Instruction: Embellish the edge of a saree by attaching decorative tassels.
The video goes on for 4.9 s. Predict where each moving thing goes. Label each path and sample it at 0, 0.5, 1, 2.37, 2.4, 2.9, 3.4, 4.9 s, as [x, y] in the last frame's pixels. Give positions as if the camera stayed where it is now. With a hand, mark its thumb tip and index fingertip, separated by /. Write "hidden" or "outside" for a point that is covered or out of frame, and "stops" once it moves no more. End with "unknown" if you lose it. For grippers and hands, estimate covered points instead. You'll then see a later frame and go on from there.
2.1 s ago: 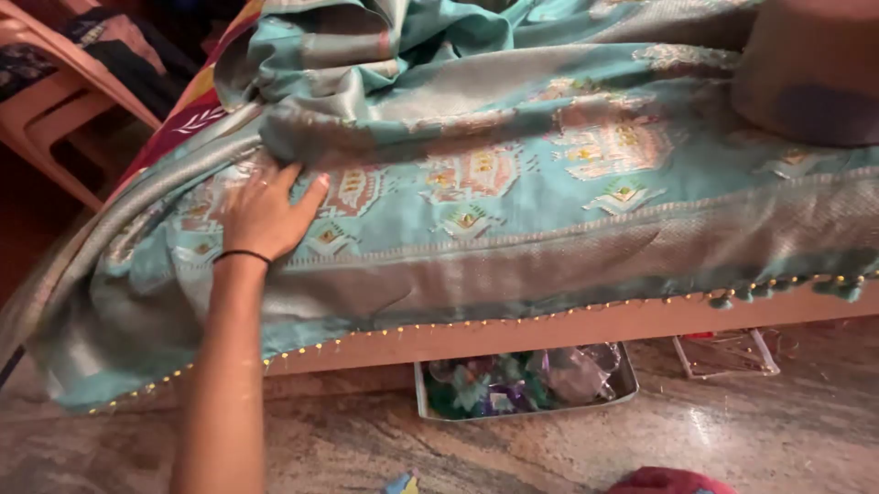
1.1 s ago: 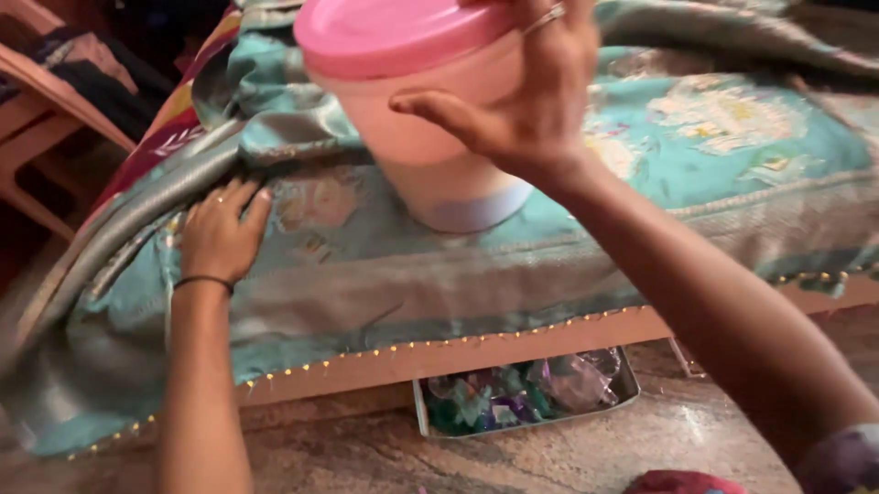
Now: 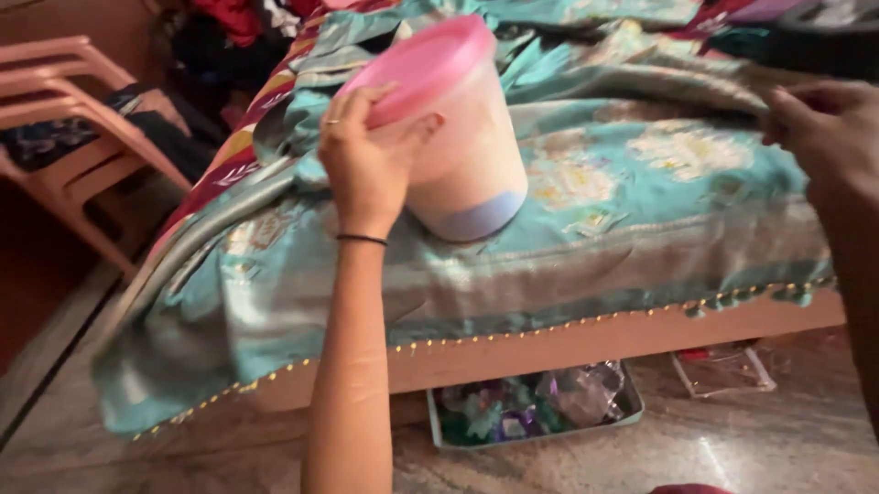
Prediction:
plastic container with pink lid: [439, 130] [389, 133] [456, 116] [452, 144] [452, 144] [452, 144] [452, 144] [387, 152]
black stone mortar: [824, 34] [824, 34] hidden [786, 72] [785, 72] [770, 79] [690, 95] [606, 154]
teal saree with beaded edge: [529, 226] [529, 226] [529, 226] [547, 220] [546, 221] [536, 214] [501, 243] [488, 279]
bundle of shiny copper threads: [649, 184] [548, 229] [429, 283] stops
left hand: [439, 119]/[393, 88] [351, 119]/[308, 114] [471, 108]/[425, 57] outside/[848, 57] outside/[849, 58] outside/[833, 51] [743, 20]/[676, 15] [241, 245]/[203, 241]
right hand: [766, 93]/[766, 100] [473, 220]/[475, 215] [627, 152]/[638, 106] [805, 164]/[810, 163] [804, 164]/[811, 163] [797, 156]/[815, 148] [799, 133]/[808, 136] [391, 155]/[432, 63]

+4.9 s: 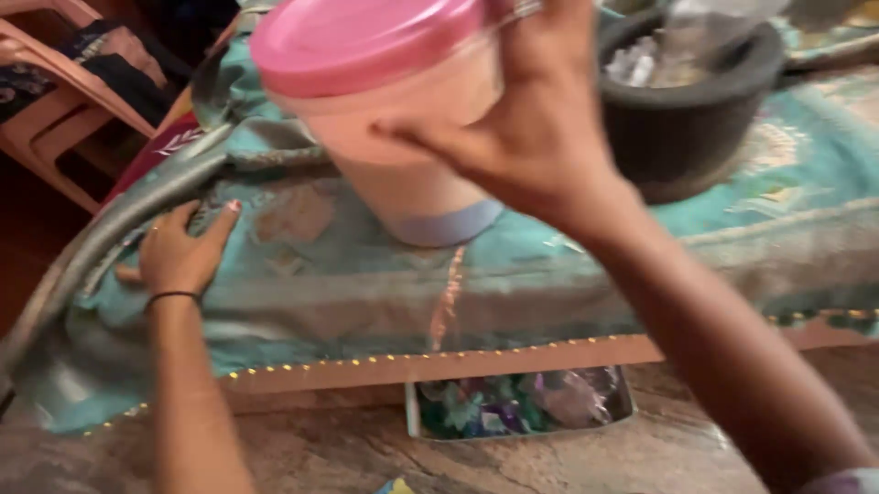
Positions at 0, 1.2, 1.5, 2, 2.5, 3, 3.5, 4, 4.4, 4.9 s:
plastic container with pink lid: [398, 113] [452, 109] [443, 96] stops
teal saree with beaded edge: [508, 261] [522, 264] [514, 268] [524, 249] [496, 225] [508, 223] [507, 227] [512, 223] [529, 221] [502, 231]
left hand: [240, 213]/[201, 206] [202, 215]/[172, 227] [261, 298]/[219, 267] [333, 360]/[309, 348] [639, 339]/[634, 318] [771, 335]/[769, 323] [780, 345]/[772, 332] [789, 346]/[783, 327] [767, 386]/[757, 342] [596, 340]/[575, 297]
right hand: [400, 116]/outside [441, 122]/[512, 10] [878, 205]/outside outside outside outside outside outside outside [827, 98]/[805, 115]

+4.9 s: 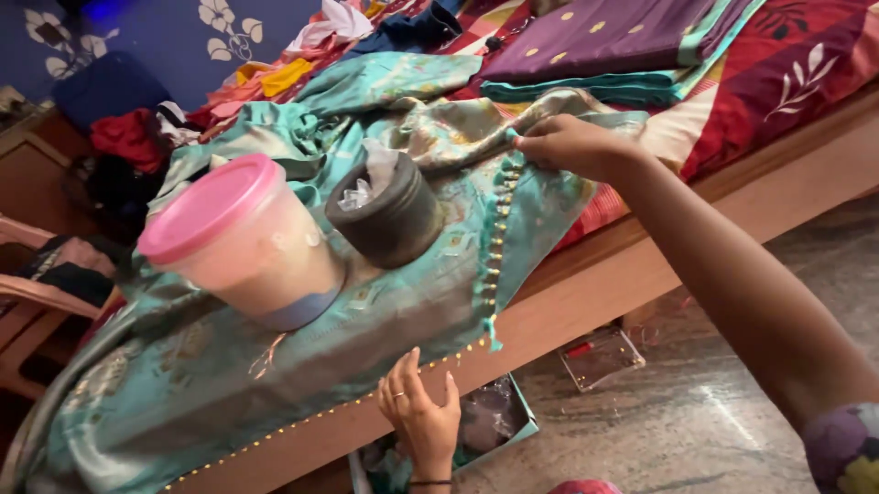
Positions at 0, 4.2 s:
teal saree with beaded edge: [364, 309] [183, 423]
right hand: [516, 145]/[520, 155] outside

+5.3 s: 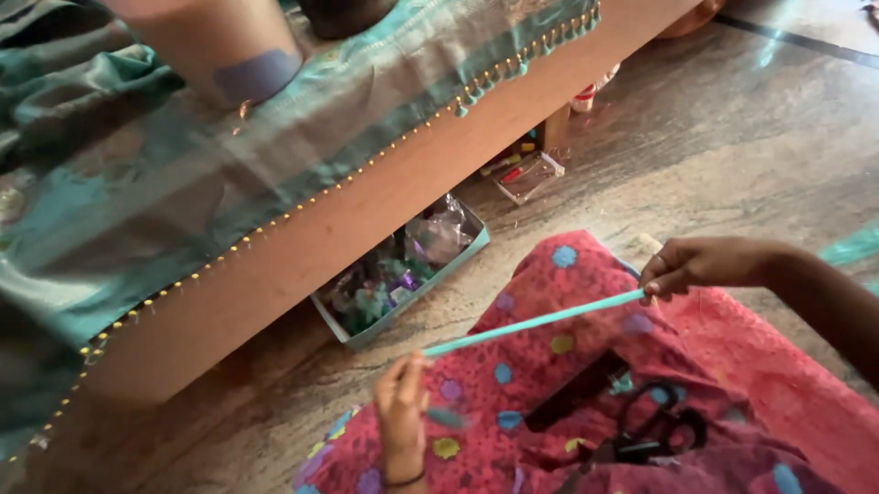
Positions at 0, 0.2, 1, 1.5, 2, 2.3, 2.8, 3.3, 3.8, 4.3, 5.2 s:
teal silk thread bundle: [536, 322] [518, 332] [565, 312] [535, 304] [533, 323] [540, 310] [543, 309] [542, 311] [535, 321] stops
brown comb: [577, 391] [577, 391] [577, 391] [519, 408] [555, 302] [591, 260] [674, 241] [609, 284] [600, 253] [596, 259] [588, 308]
left hand: [414, 365]/[429, 371] [381, 379]/[395, 387] [553, 325]/[530, 301] [485, 347]/[482, 339] [472, 355]/[473, 347] [487, 356]/[486, 346] [480, 362]/[481, 351] [480, 368]/[479, 357] [494, 384]/[493, 374] [492, 399]/[493, 389] [487, 395]/[487, 386]
right hand: [651, 297]/[649, 304] [643, 296]/[640, 304] [635, 271]/[633, 271] [542, 411]/[524, 375] [570, 328]/[562, 305] [592, 268]/[594, 270] [679, 223]/[671, 226] [606, 281]/[608, 279] [602, 263]/[603, 255] [588, 268]/[593, 258] [575, 328]/[555, 311]

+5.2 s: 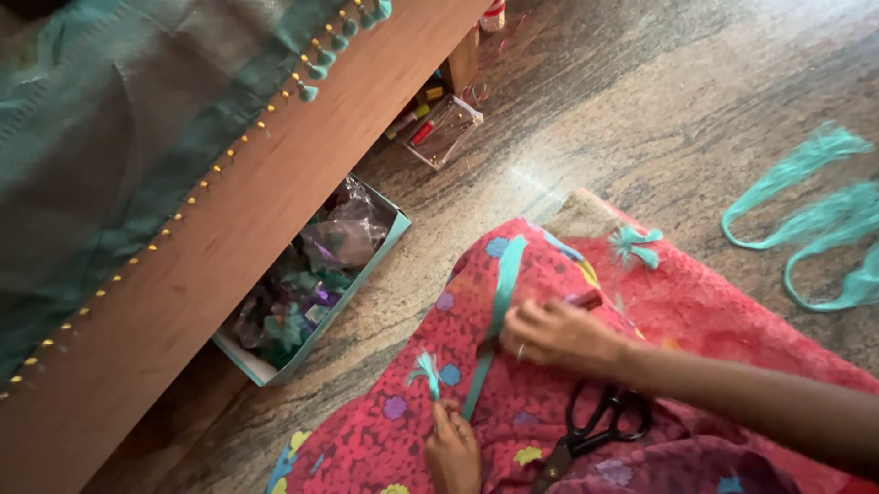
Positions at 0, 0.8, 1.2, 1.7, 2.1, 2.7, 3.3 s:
teal silk thread bundle: [494, 327] [492, 327] [495, 326] [497, 332] [502, 332] [499, 314] outside
brown comb: [543, 320] [531, 239] [537, 247] [530, 278] [546, 245] [540, 361] [540, 361]
left hand: [455, 415]/[453, 404] [454, 419]/[452, 408] [451, 413]/[451, 403] [455, 416]/[455, 405] [450, 416]/[448, 405] [438, 386]/[428, 365] outside
right hand: [532, 340]/[507, 326] [540, 246]/[538, 238] [546, 258]/[538, 244] [545, 291]/[522, 274] [573, 272]/[553, 237] [471, 401]/[454, 385] [458, 396]/[461, 405]

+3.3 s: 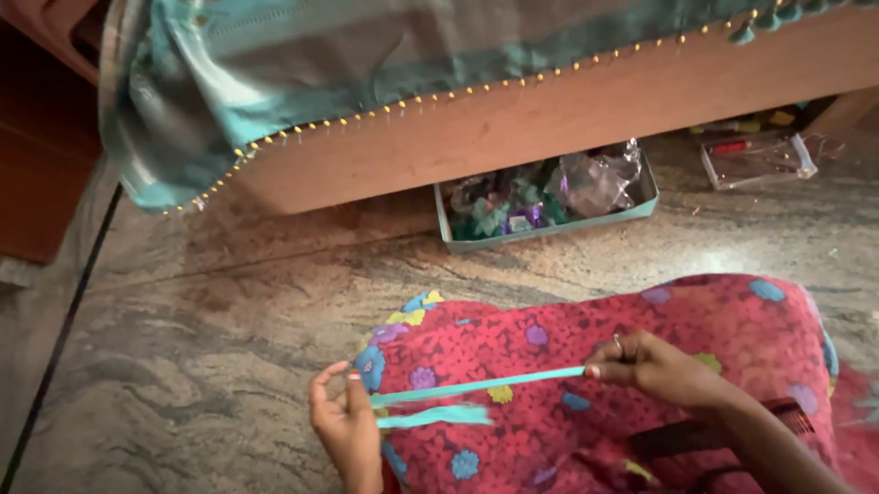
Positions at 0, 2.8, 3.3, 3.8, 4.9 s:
teal silk thread bundle: [474, 387] [538, 356] [478, 369] [437, 391] [450, 420]
small metal needle: hidden hidden [617, 316] [610, 328] [601, 377]
left hand: [358, 373]/[346, 362] [547, 347]/[544, 346] [605, 319]/[609, 314] [575, 348]/[582, 345] [578, 375]/[581, 376]
right hand: [593, 376]/[587, 385] [740, 156]/[742, 140] [635, 331]/[625, 319] [634, 357]/[625, 344] [619, 391]/[614, 394]

